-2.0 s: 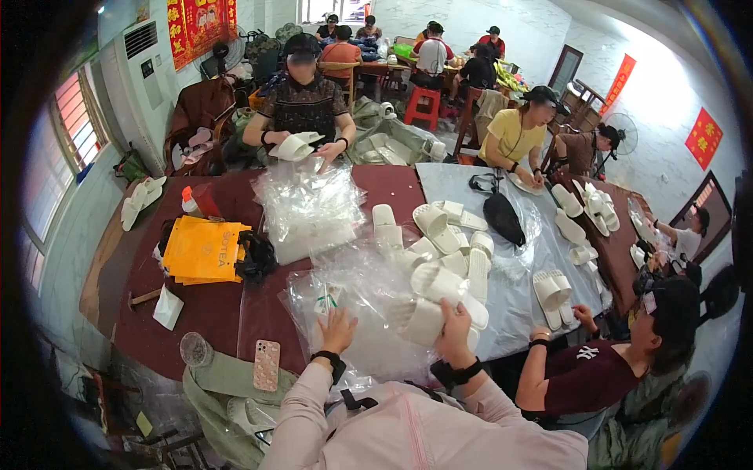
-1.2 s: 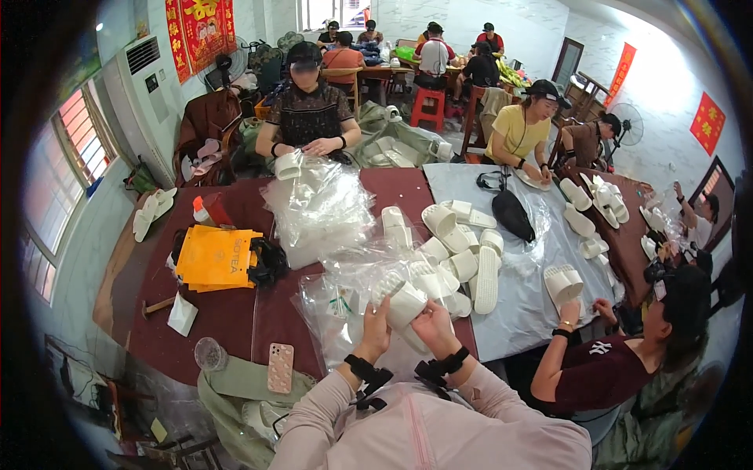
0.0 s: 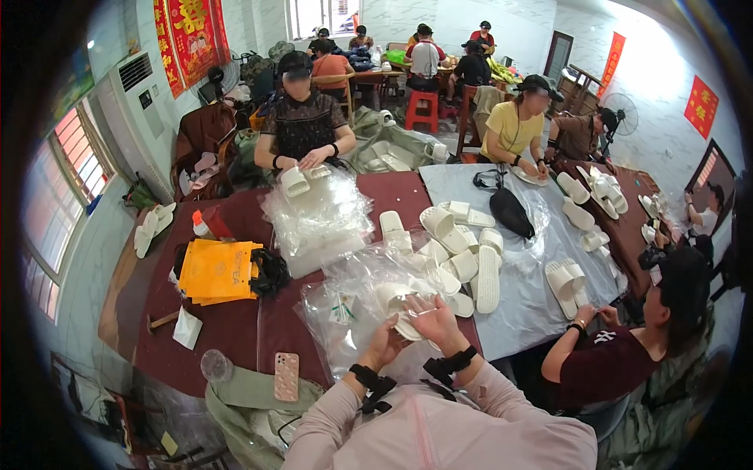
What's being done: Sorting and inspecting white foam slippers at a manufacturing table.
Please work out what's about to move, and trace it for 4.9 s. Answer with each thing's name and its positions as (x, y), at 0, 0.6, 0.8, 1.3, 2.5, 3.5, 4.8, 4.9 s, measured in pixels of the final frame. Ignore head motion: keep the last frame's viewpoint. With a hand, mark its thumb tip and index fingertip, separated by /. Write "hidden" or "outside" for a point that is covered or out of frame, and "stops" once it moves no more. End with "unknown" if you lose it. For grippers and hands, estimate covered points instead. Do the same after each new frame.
pair of white foam slippers: (411, 307) (408, 312) (393, 311) (394, 324) (394, 359) (343, 457) (309, 452) (308, 454)
clear plastic bag: (388, 296) (390, 303) (385, 308) (386, 325) (395, 356) (367, 438) (327, 447) (327, 450)
left hand: (395, 315)/(411, 315) (371, 305)/(389, 306) (351, 306)/(368, 307) (357, 320)/(361, 326) (326, 352)/(343, 366) (399, 447)/(400, 438) (293, 457)/(293, 461) (291, 464)/(291, 468)
right hand: (438, 295)/(416, 292) (431, 298)/(436, 285) (412, 332)/(416, 306) (435, 356)/(431, 342) (449, 329)/(450, 326) (389, 401)/(375, 400) (334, 442)/(321, 428) (334, 444)/(322, 431)

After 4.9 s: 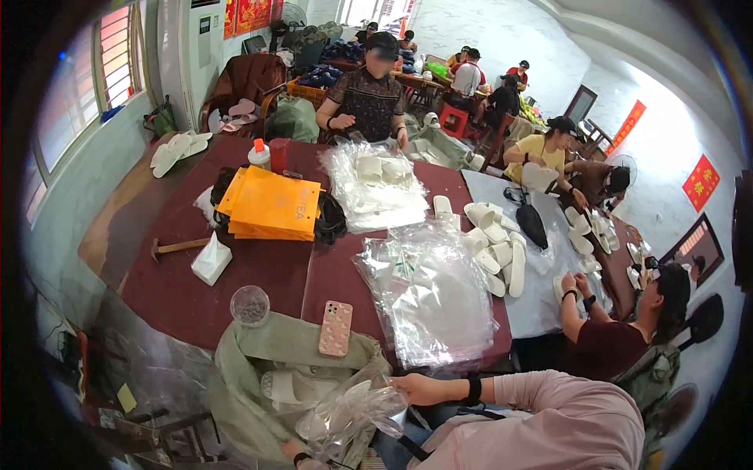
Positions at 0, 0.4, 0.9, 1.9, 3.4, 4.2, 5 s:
pair of white foam slippers: (332, 421) (321, 415) (298, 404) (330, 396) hidden hidden hidden
clear plastic bag: (353, 416) (329, 423) (302, 405) (332, 396) hidden hidden hidden
pair of white foam slippers: hidden hidden hidden hidden (485, 249) (478, 247) (460, 332)
left hand: (283, 436)/(280, 441) (235, 446)/(221, 441) (222, 463)/(216, 461) (255, 365)/(236, 355) (425, 359)/(426, 339) (423, 363)/(422, 343) (423, 347)/(424, 333)
right hand: (398, 398)/(383, 384) (350, 405)/(328, 392) (353, 409)/(333, 397) (456, 332)/(454, 320) (491, 252)/(494, 242) (491, 244)/(491, 243) (483, 318)/(472, 312)

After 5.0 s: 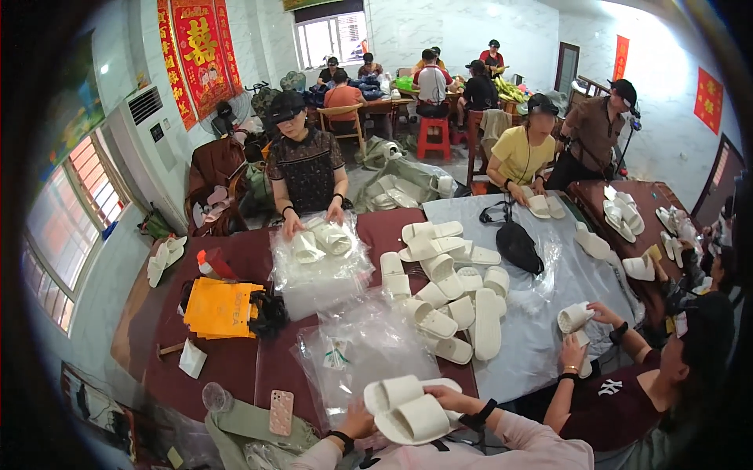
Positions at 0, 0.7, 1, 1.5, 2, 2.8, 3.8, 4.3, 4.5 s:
pair of white foam slippers: (409, 409) (405, 427) (432, 417) (410, 428) (412, 439) (429, 415) (417, 398) (414, 394) (412, 391)
clear plastic bag: hidden hidden (364, 371) (364, 371) (364, 371) (364, 371) (342, 367) (338, 375) (339, 373)
left hand: (379, 421)/(380, 407) (376, 393)/(380, 385) (382, 389)/(383, 377) (381, 392)/(383, 378) (376, 396)/(379, 389) (382, 402)/(388, 384) (390, 384)/(393, 367) (389, 381)/(388, 362) (389, 370)/(386, 353)
right hand: (420, 402)/(410, 394) (417, 425)/(408, 417) (440, 414)/(436, 407) (414, 425)/(410, 419) (427, 431)/(419, 427) (435, 418)/(439, 412) (409, 419)/(406, 414) (409, 416)/(405, 408) (411, 415)/(406, 406)

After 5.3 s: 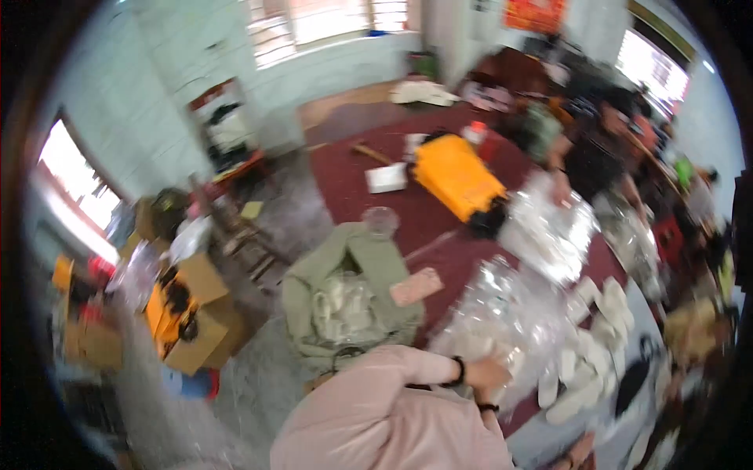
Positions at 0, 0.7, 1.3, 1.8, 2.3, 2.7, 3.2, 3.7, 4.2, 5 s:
pair of white foam slippers: (500, 362) (503, 371) (541, 381) (539, 388) (539, 378) (508, 365) (513, 366) (513, 364) (336, 326) (354, 315)
clear plastic bag: (504, 329) (517, 334) (544, 337) (550, 354) (547, 357) (521, 354) (514, 354) (507, 367) (326, 316) (351, 315)
left hand: (504, 383)/(508, 381) (469, 359)/(468, 352) (511, 379)/(512, 376) (507, 401)/(514, 400) (503, 375)/(519, 358) (483, 363)/(488, 349) (496, 363)/(497, 357) (469, 334)/(458, 348) (288, 263)/(281, 281) (319, 328)/(315, 331)
right hand: (468, 362)/(474, 354) (496, 379)/(503, 375) (532, 395)/(534, 393) (533, 396)/(536, 395) (530, 388)/(535, 385) (493, 383)/(512, 371) (510, 400)/(516, 407) (579, 378)/(570, 386) (392, 328)/(395, 341) (383, 347)/(385, 348)

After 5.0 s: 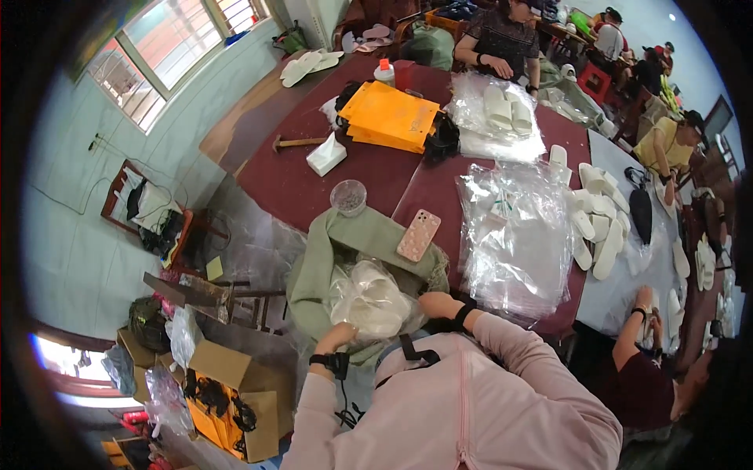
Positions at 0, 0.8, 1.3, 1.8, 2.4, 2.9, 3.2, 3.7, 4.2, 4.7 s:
stack of clear plastic bags: (515, 239) (515, 239) (515, 239) (515, 239) (515, 239) (514, 230) (505, 229) (506, 233) (493, 233) (503, 236)
left hand: (353, 333)/(351, 338) (370, 280)/(363, 267) (388, 295)/(383, 294) (442, 289)/(426, 286) (497, 230)/(490, 206) (487, 219)/(466, 214) (467, 216)/(453, 216) (467, 230)/(461, 230) (462, 232)/(454, 232) (469, 195)/(459, 176)
right hand: (419, 309)/(421, 309) (436, 337)/(425, 320) (429, 328)/(423, 315) (476, 284)/(474, 276) (521, 281)/(521, 265) (539, 253)/(561, 239) (537, 230)/(555, 222) (539, 244)/(541, 250) (526, 233)/(528, 238) (540, 227)/(553, 231)

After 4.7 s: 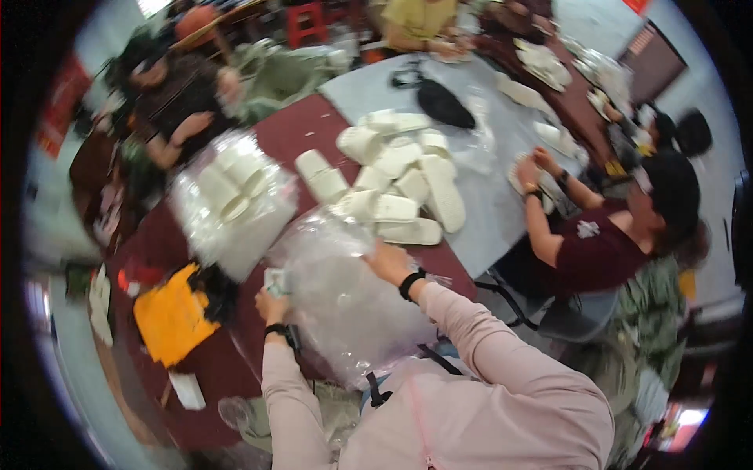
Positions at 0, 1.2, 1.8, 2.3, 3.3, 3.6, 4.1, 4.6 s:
white foam slipper: hidden (450, 183) (464, 213) (428, 271) (464, 266) (458, 263) (470, 252) (413, 246)
white foam slipper: (444, 192) (444, 188) (488, 281) (464, 333) (480, 347) stops
left hand: (288, 295)/(265, 287) (386, 356)/(378, 334) (374, 354)/(370, 331) (372, 352)/(368, 329) (372, 352)/(363, 329) unknown
right hand: (366, 258)/(381, 242) (457, 208)/(464, 196) (474, 224)/(464, 220) (435, 282)/(421, 274) (471, 281)/(466, 277) (463, 281)/(467, 270) (461, 258)/(464, 253) (423, 270)/(421, 262)

